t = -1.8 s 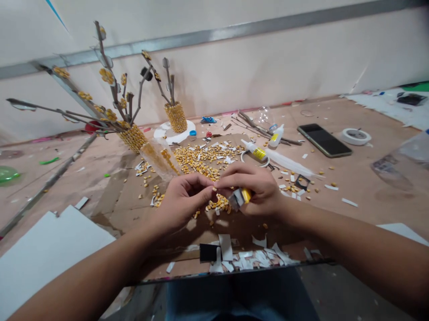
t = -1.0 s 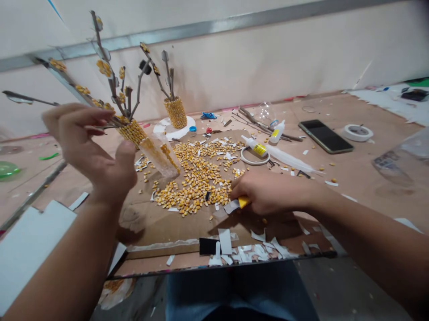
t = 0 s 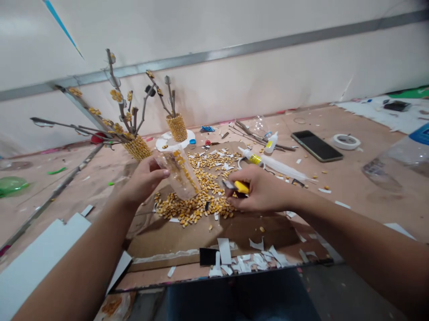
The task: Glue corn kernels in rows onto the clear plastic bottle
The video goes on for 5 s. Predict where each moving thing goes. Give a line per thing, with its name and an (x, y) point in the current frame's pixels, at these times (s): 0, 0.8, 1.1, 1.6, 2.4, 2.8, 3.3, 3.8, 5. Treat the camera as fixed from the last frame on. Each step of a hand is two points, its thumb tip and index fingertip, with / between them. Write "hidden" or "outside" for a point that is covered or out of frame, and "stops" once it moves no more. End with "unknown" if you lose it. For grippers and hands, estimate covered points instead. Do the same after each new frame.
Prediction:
clear plastic bottle with rows of corn kernels: (181, 174) (209, 202) (210, 202) (211, 203) (211, 204) (211, 204) (158, 163) (155, 170) (153, 170)
yellow utility knife: (237, 186) (246, 183) (244, 194) (248, 189) (248, 194) (247, 195) (244, 170) (238, 183) (233, 179)
left hand: (174, 173)/(177, 161) (199, 194)/(210, 185) (199, 196)/(212, 184) (202, 198)/(212, 186) (205, 200)/(213, 182) (205, 201)/(213, 182) (160, 168)/(153, 147) (157, 173)/(143, 136) (218, 194)/(217, 195)
right hand: (233, 201)/(237, 201) (228, 189)/(225, 190) (233, 193)/(223, 193) (230, 193)/(228, 188) (234, 198)/(234, 188) (233, 199)/(234, 189) (238, 177)/(242, 180) (243, 189)/(238, 189) (211, 200)/(216, 195)

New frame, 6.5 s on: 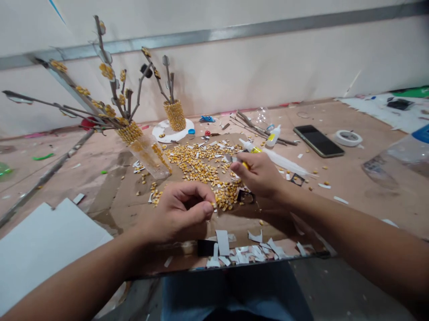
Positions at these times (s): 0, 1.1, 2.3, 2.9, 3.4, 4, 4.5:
clear plastic bottle with rows of corn kernels: (150, 158) (151, 156) (200, 186) (204, 191) (204, 193) (204, 193) (159, 158)
yellow utility knife: (240, 163) (248, 167) (238, 173) (239, 171) (237, 171) (237, 174) (251, 151)
left hand: (215, 203)/(211, 209) (153, 161)/(136, 122) (197, 199)/(197, 167) (202, 201)/(205, 171) (203, 204)/(206, 172) (203, 206)/(208, 173) (162, 164)/(158, 142)
right hand: (225, 167)/(245, 177) (222, 179)/(223, 181) (217, 179)/(222, 186) (215, 186)/(223, 182) (212, 194)/(223, 182) (212, 197)/(223, 182) (232, 156)/(239, 162)

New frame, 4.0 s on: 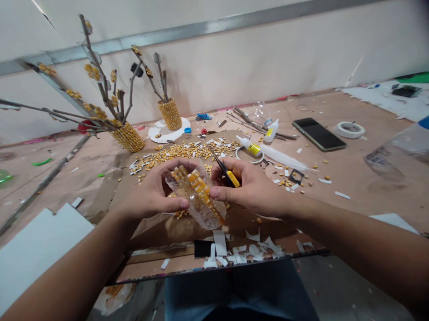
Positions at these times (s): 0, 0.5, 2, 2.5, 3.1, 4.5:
clear plastic bottle with rows of corn kernels: (196, 194) (151, 159) (146, 160) stops
yellow utility knife: (229, 174) (245, 148) (223, 171) (225, 171) (224, 176) (224, 179)
left hand: (194, 209)/(200, 173) (155, 166)/(149, 143) (184, 190)/(190, 193) (191, 185)/(197, 188) (197, 185)/(199, 188) (200, 192)/(201, 193)
right hand: (203, 199)/(215, 182) (226, 154)/(233, 160) (222, 173)/(212, 167) (228, 174)/(215, 168) (232, 177)/(216, 171) (231, 180)/(219, 174)

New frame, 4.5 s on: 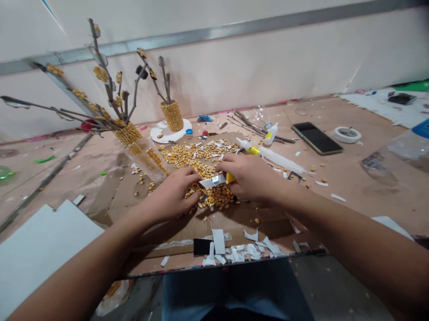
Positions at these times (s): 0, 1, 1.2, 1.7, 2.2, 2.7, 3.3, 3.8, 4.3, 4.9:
yellow utility knife: (224, 179) (225, 179) (225, 179) (224, 179) (229, 186) (227, 184) (222, 184) (238, 153) (236, 185) (234, 182)
left hand: (201, 192)/(201, 192) (208, 203)/(209, 205) (208, 204)/(210, 206) (213, 202)/(211, 205) (214, 182)/(209, 189) (208, 178)/(204, 187) (208, 179)/(205, 188) (206, 190)/(205, 195) (212, 182)/(210, 188) (213, 183)/(210, 191)
right hand: (231, 180)/(219, 175) (229, 180)/(220, 176) (230, 180)/(221, 176) (230, 180)/(221, 177) (225, 185)/(211, 179) (212, 189)/(222, 184) (208, 194)/(228, 188) (221, 154)/(240, 168) (217, 186)/(210, 186) (218, 188)/(211, 186)

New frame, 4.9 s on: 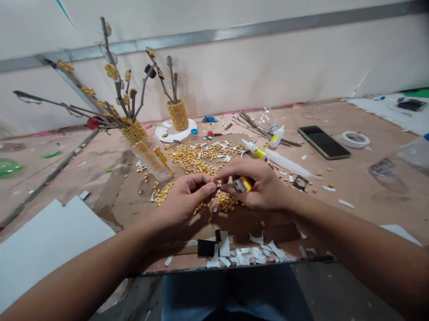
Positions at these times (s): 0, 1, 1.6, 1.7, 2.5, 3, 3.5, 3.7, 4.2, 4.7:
clear plastic bottle with rows of corn kernels: (154, 158) (173, 163) (204, 191) (204, 191) (206, 191) (207, 191) (153, 154) (156, 157) stops
yellow utility knife: (242, 184) (238, 176) (243, 174) (243, 175) (242, 174) (241, 176) (250, 157) (248, 157) (251, 157) (245, 165)
left hand: (220, 184)/(217, 191) (174, 171)/(170, 134) (198, 199)/(201, 151) (199, 200)/(202, 151) (202, 200)/(204, 153) (203, 201)/(205, 153) (161, 162)/(150, 124) (162, 165)/(154, 131) (140, 149)/(126, 126) (159, 195)/(165, 200)
right hand: (225, 188)/(218, 186) (222, 181)/(227, 183) (218, 188)/(227, 190) (216, 190)/(225, 189) (217, 202)/(225, 182) (215, 199)/(223, 180) (227, 163)/(234, 165) (225, 164)/(233, 167) (226, 163)/(234, 166) (226, 168)/(231, 172)

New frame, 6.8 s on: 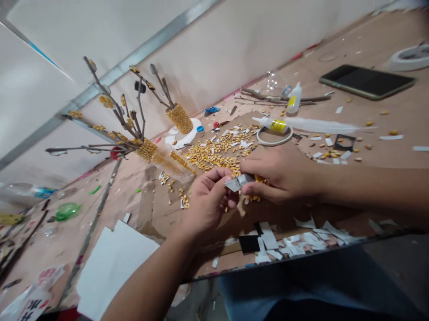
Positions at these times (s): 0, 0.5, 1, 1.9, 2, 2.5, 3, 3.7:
clear plastic bottle with rows of corn kernels: (174, 165) (174, 165) (174, 165) (174, 165) (174, 165) (212, 173) (225, 179) (229, 179)
yellow utility knife: (247, 179) (247, 182) (266, 167) (266, 163) (264, 156) (265, 155) (266, 154) (268, 159)
left hand: (239, 176)/(233, 182) (238, 177)/(236, 184) (241, 175)/(237, 185) (187, 167)/(167, 148) (178, 168)/(146, 133) (205, 180)/(195, 141) (219, 184)/(207, 145) (227, 186)/(212, 147)
right hand: (239, 191)/(254, 184) (240, 196)/(253, 186) (246, 172)/(239, 168) (243, 175)/(245, 175) (240, 170)/(244, 172) (242, 173)/(245, 175) (243, 176)/(246, 177) (247, 181)/(252, 184)

